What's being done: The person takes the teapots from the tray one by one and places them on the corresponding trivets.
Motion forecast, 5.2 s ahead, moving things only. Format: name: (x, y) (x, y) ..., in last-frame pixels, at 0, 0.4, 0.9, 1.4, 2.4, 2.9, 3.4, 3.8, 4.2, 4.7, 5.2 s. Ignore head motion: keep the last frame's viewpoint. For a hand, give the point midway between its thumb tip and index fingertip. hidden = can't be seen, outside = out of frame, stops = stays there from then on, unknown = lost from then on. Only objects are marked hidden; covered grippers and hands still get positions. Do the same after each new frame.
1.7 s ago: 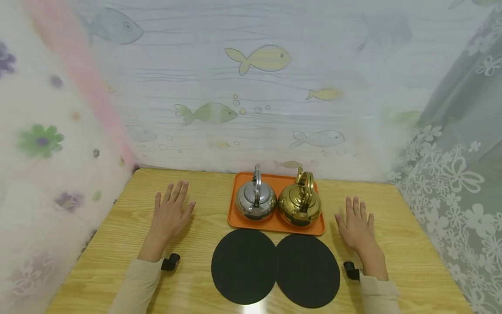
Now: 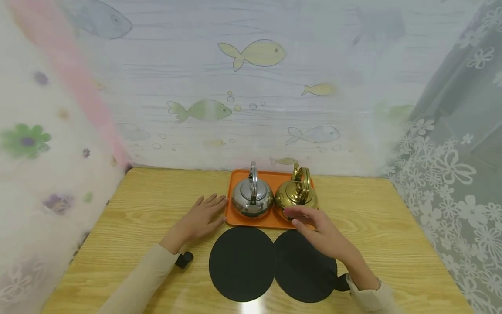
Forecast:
silver teapot: (252, 196) (252, 196) (252, 196) (250, 196) (250, 196) (250, 197) (249, 196) (250, 199) (256, 210) (266, 224) (259, 237)
right hand: (286, 216) (266, 202) (253, 190) (250, 185) (249, 184) (249, 184) (251, 184) (252, 188) (259, 202) (272, 221) (267, 236)

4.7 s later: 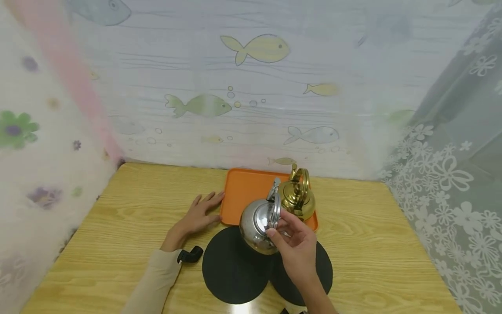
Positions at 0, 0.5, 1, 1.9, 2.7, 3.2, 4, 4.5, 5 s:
silver teapot: (263, 225) (256, 238) (253, 247) (239, 259) stops
right hand: (270, 223) (264, 237) (259, 248) (241, 263) (240, 257) (241, 256) (261, 255) (293, 240) (309, 197)

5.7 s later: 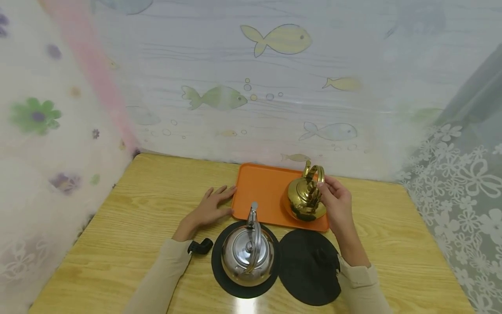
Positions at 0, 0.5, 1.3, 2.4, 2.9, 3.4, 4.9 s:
gold teapot: (307, 197) (307, 197) (308, 197) (307, 203) (312, 224) (313, 248) (315, 259)
right hand: (317, 179) (315, 180) (316, 181) (311, 207) (322, 226) (327, 248) (328, 255)

